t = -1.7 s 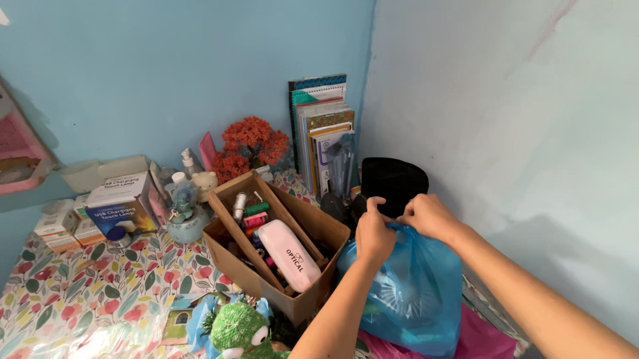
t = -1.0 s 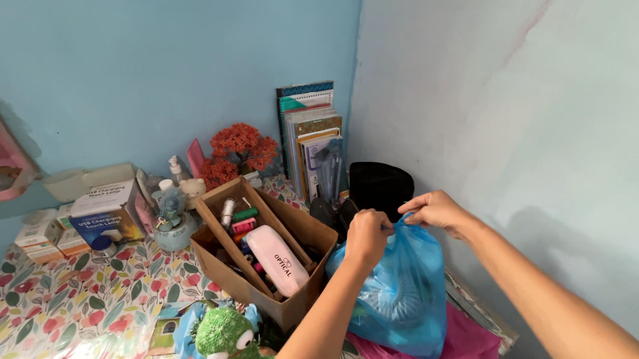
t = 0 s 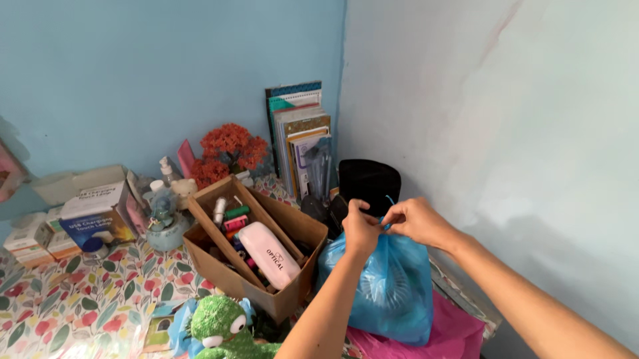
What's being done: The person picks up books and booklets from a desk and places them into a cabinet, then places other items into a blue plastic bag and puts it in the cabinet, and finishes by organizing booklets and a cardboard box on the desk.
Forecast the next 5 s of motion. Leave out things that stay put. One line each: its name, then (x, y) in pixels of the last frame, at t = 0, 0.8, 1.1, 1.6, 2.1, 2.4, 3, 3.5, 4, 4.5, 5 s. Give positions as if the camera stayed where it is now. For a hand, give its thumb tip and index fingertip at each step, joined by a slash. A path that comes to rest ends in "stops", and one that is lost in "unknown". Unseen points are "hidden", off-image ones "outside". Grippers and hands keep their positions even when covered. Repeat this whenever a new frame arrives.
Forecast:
blue plastic bag: (384, 285) (388, 287) (385, 288) (386, 291) (385, 291) (388, 288) (389, 287) (389, 284) (381, 293) (414, 276) (272, 134)
left hand: (382, 225)/(366, 206) (379, 237)/(373, 232) (373, 231)/(372, 227) (384, 238)/(377, 230) (381, 237)/(380, 234) (380, 242)/(380, 239) (384, 243)/(382, 239) (382, 250)/(379, 247) (363, 250)/(347, 237) (367, 230)/(353, 229) (106, 139)/(155, 184)
right hand: (390, 231)/(385, 224) (375, 219)/(380, 215) (378, 225)/(390, 228) (386, 222)/(392, 237) (393, 225)/(385, 218) (387, 225)/(388, 217) (391, 235)/(378, 227) (388, 220)/(385, 217) (378, 247)/(383, 238) (413, 211)/(419, 206) outside

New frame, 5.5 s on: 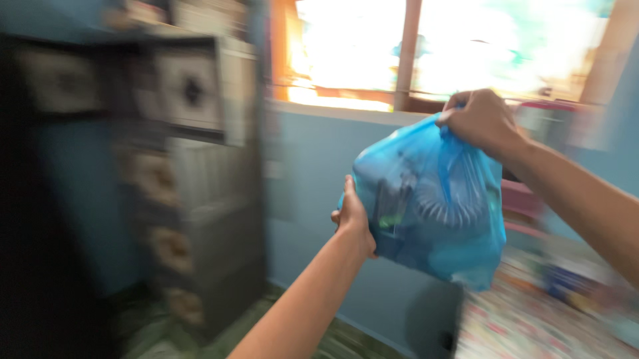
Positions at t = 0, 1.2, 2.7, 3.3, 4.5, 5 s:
blue plastic bag: (427, 199) (20, 73) (125, 95) (116, 100) hidden hidden
left hand: (347, 174)/(338, 216) outside (112, 84)/(99, 87) (116, 89)/(104, 78) (101, 105)/(108, 99) (66, 249)/(114, 240)
right hand: (440, 123)/(445, 121) (28, 29)/(33, 27) (136, 63)/(140, 63) (121, 80)/(130, 74) (98, 109)/(106, 105) outside

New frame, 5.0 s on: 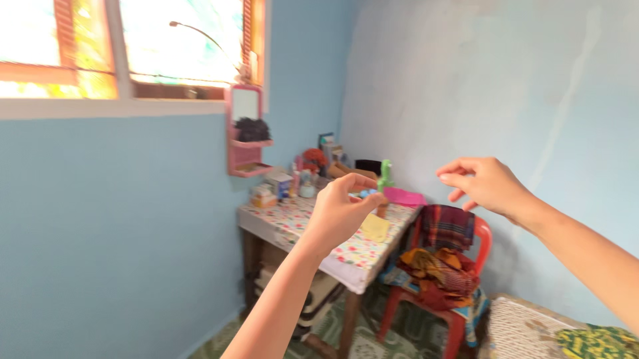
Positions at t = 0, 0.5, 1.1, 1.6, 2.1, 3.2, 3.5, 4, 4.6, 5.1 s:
green cactus plush toy in a pot: (384, 184) (384, 184) (384, 184) (384, 194) (389, 186) (306, 158) (253, 169) hidden hidden hidden
bunch of blue artificial flowers: (367, 196) (367, 196) (367, 196) (367, 196) (370, 195) (266, 178) (87, 233) hidden hidden hidden
left hand: (380, 196)/(371, 182) (412, 156)/(406, 155) (391, 186)/(388, 190) (389, 202)/(383, 203) (390, 192)/(387, 191) (320, 165)/(312, 167) (268, 195)/(244, 208) unknown
right hand: (443, 177)/(437, 175) (439, 168)/(436, 169) (402, 198)/(401, 200) (385, 214)/(381, 213) (389, 201)/(391, 202) (309, 190)/(309, 193) (237, 238)/(241, 236) unknown

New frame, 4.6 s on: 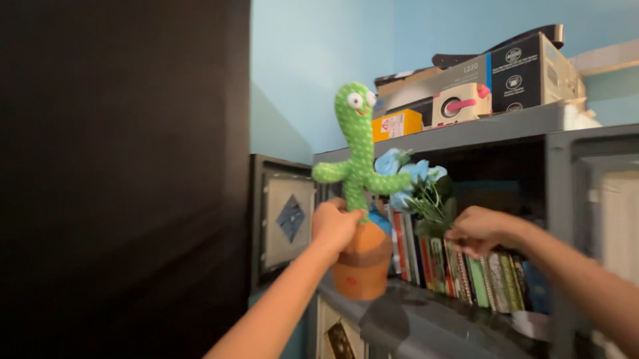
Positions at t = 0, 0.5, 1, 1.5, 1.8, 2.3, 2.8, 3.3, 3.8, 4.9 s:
green cactus plush toy in a pot: (357, 191) (376, 225) (378, 237) (390, 243) (394, 246) (396, 251) (394, 252) (398, 257) (403, 252) (384, 254)
bunch of blue artificial flowers: (417, 189) (409, 201) (439, 205) (454, 198) (464, 209) (462, 220) (462, 225) (454, 229) (453, 221) (378, 208)
left hand: (362, 211)/(352, 209) (376, 240)/(373, 240) (375, 250)/(376, 248) (385, 261)/(385, 257) (389, 265)/(390, 263) (391, 265)/(393, 265) (389, 266)/(392, 265) (394, 265)/(397, 265) (398, 265)/(398, 264) (388, 270)/(384, 270)
right hand: (445, 234)/(451, 246) (467, 243)/(475, 244) (493, 243)/(506, 238) (506, 230)/(511, 227) (514, 251)/(521, 252) (500, 262)/(511, 263) (497, 274)/(512, 278) (486, 269)/(502, 274) (498, 261)/(506, 268) (378, 277)/(388, 279)

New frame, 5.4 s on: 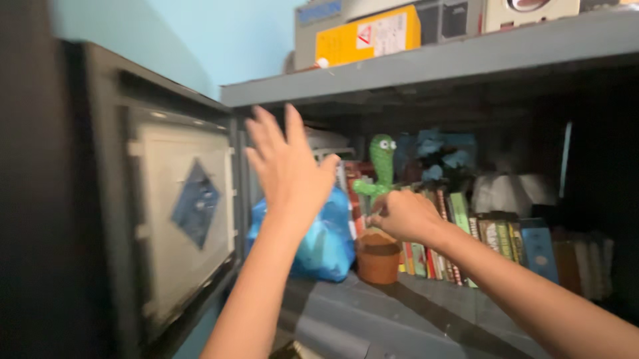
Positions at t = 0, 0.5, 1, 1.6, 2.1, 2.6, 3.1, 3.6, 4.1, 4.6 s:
green cactus plush toy in a pot: (380, 204) (390, 193) stops
grey cabinet door with gold ornament: (190, 202) (171, 181) (256, 188) (284, 179) (289, 190) (297, 194) (303, 191) (309, 173) stops
left hand: (334, 159)/(287, 108) (190, 204)/(85, 165) (368, 234)/(304, 178) (390, 231)/(367, 167) (372, 181)/(358, 109) (368, 149)/(364, 103) (365, 144)/(360, 111) (546, 220)/(519, 125) outside unknown
right hand: (372, 223)/(376, 213) (334, 250)/(333, 205) (438, 186)/(445, 138) (487, 186)/(493, 129) (435, 126)/(424, 68) (429, 64)/(421, 54) (431, 75)/(437, 50) outside outside unknown

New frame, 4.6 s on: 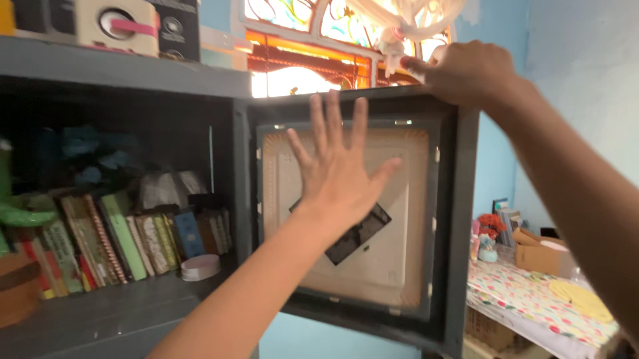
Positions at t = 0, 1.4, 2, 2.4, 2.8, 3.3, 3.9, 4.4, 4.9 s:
grey cabinet door with gold ornament: (349, 214) (120, 170) (124, 179) (125, 178) (129, 197) (129, 197) (129, 197) hidden hidden
left hand: (399, 163)/(358, 96) outside outside (5, 164)/outside outside (6, 177)/outside (292, 206)/(284, 189) (581, 212)/(574, 212) (603, 186)/(600, 189)
right hand: (405, 63)/(441, 83) outside outside outside outside (68, 195)/(59, 147) (303, 215)/(298, 204) (622, 192)/(629, 193) outside

